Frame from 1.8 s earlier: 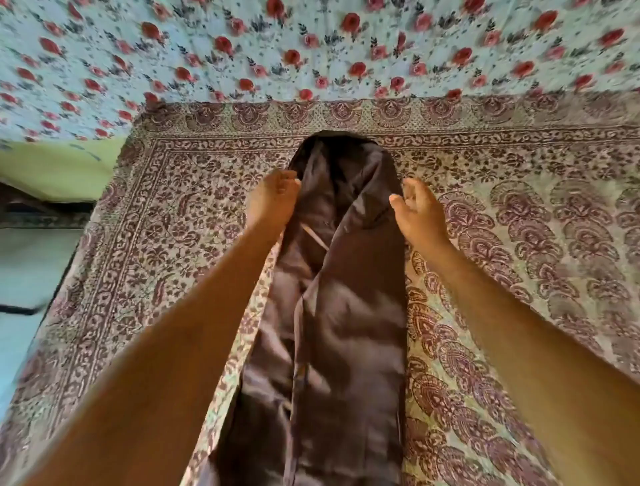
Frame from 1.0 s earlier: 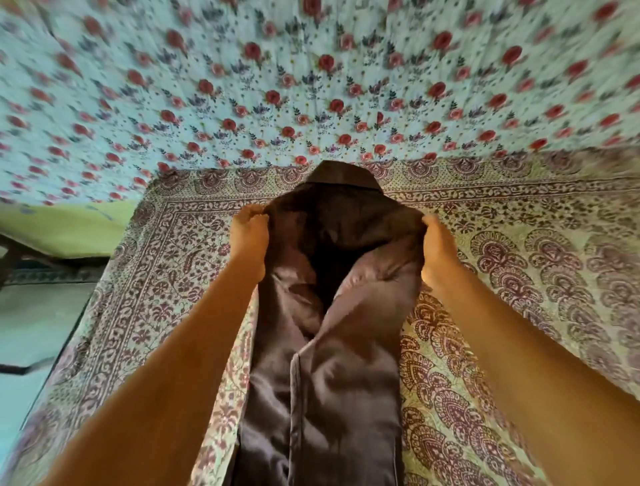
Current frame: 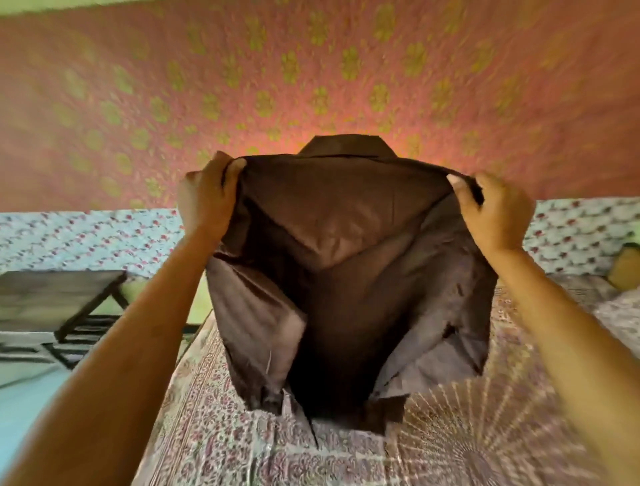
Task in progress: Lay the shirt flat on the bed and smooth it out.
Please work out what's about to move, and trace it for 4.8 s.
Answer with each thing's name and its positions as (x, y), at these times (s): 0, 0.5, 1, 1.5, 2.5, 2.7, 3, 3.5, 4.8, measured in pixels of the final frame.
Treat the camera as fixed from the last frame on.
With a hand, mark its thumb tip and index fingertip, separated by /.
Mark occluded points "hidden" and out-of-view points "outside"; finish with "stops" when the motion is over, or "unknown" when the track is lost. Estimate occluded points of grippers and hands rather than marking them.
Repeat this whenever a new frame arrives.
dark brown long-sleeved shirt: (345, 291) (468, 479) (436, 411) (405, 392) (396, 390) (396, 403) (398, 413) (402, 432) (403, 418)
left hand: (240, 156)/(228, 171) (267, 122)/(233, 157) (340, 275)/(318, 288) (351, 308)/(339, 317) (358, 322)/(354, 315) (367, 357)/(363, 351) (342, 358)/(336, 347) (326, 432)/(316, 417) outside/(351, 485)
right hand: (455, 172)/(480, 199) outside (498, 287)/(508, 294) (449, 314)/(454, 315) (419, 328)/(426, 321) (416, 360)/(419, 349) (429, 367)/(439, 359) (469, 459)/(480, 449) (371, 466)/(362, 475)

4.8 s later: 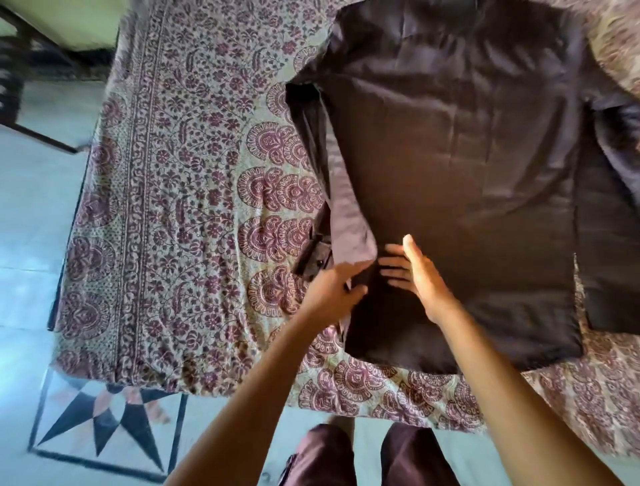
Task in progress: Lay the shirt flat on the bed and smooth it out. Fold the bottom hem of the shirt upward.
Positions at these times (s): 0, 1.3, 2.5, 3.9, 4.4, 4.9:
dark brown long-sleeved shirt: (455, 175) (414, 173) (437, 200) (446, 202) (440, 203) (442, 205)
left hand: (363, 287)/(369, 260) (284, 259)/(277, 265) (271, 289)/(273, 288) (278, 299)/(273, 301) (330, 339)/(319, 339) (355, 362)/(358, 350)
right hand: (400, 241)/(385, 248) (280, 309)/(277, 299) (563, 334)/(566, 341) (578, 351)/(571, 354) (488, 364)/(497, 370) (439, 374)/(445, 363)

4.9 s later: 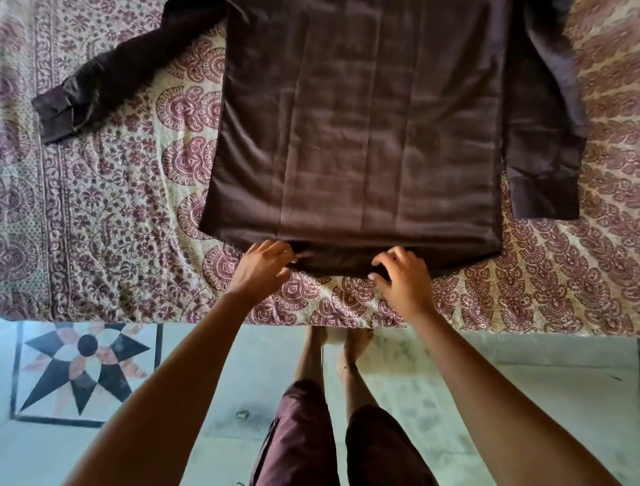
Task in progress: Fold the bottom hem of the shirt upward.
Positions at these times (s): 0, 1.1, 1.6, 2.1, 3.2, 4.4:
dark brown long-sleeved shirt: (360, 100) (359, 104) (361, 111) (357, 114) (360, 107) (356, 112)
left hand: (289, 274)/(293, 263) (330, 278)/(332, 278) (335, 282)/(339, 282) (336, 279)/(340, 277) (236, 229)/(240, 209) (193, 213)/(182, 219)
right hand: (373, 278)/(377, 267) (365, 282)/(368, 279) (362, 272)/(368, 276) (359, 275)/(361, 273) (419, 233)/(418, 219) (492, 249)/(519, 252)

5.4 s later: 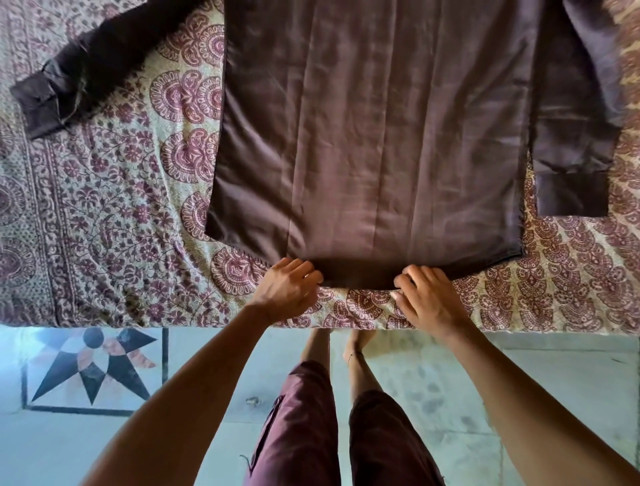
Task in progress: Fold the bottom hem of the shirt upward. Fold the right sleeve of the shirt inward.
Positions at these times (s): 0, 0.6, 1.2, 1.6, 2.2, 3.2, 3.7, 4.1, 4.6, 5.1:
dark brown long-sleeved shirt: (372, 105) (371, 89) (375, 71) (381, 77) (390, 29) (372, 27) (367, 30) (371, 30) (369, 11) (376, 10)
left hand: (315, 282)/(316, 280) (245, 199)/(217, 176) (277, 123)/(262, 97) (270, 90)/(250, 66) outside outside outside outside outside outside
right hand: (398, 289)/(402, 284) (349, 247)/(360, 216) (354, 182)/(368, 152) (418, 115)/(436, 89) outside outside outside outside outside outside

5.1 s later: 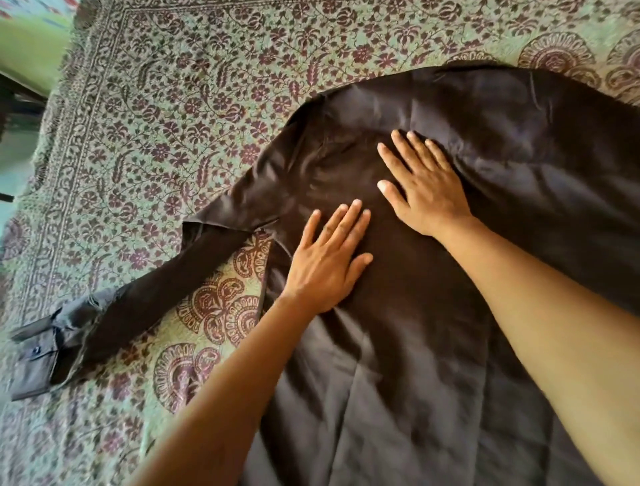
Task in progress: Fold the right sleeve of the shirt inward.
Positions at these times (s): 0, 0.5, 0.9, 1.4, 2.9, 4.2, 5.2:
dark brown long-sleeved shirt: (465, 316) (459, 316) (457, 316) (457, 304) (416, 324) (464, 376) (474, 369)
left hand: (367, 254)/(362, 214) (366, 183)/(362, 144) (344, 110)/(346, 99) (266, 171)/(255, 174) (560, 181)/(561, 144) (400, 390)/(400, 341) (398, 402)/(388, 346)
right hand: (382, 180)/(385, 145) (427, 164)/(441, 122) (444, 163)/(456, 127) (348, 178)/(347, 140) outside (475, 409)/(484, 360) (471, 407)/(488, 358)

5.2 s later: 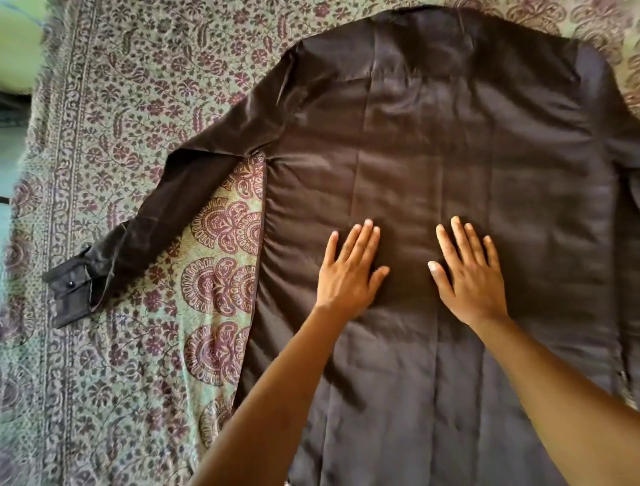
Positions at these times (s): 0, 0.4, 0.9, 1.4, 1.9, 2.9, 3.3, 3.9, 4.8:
dark brown long-sleeved shirt: (435, 246) (433, 244) (432, 251) (431, 270) (428, 261) (449, 270) (477, 236) (479, 219) (489, 196)
left hand: (381, 267)/(369, 233) (307, 271)/(283, 241) (243, 350)/(216, 322) (250, 392)/(217, 370) (304, 399)/(284, 357) outside (626, 166)/(634, 135) (630, 144)/(622, 133) outside
right hand: (434, 261)/(443, 229) (437, 269)/(450, 236) (462, 350)/(475, 311) (521, 423)/(549, 386) (538, 411)/(551, 375) outside outside outside outside

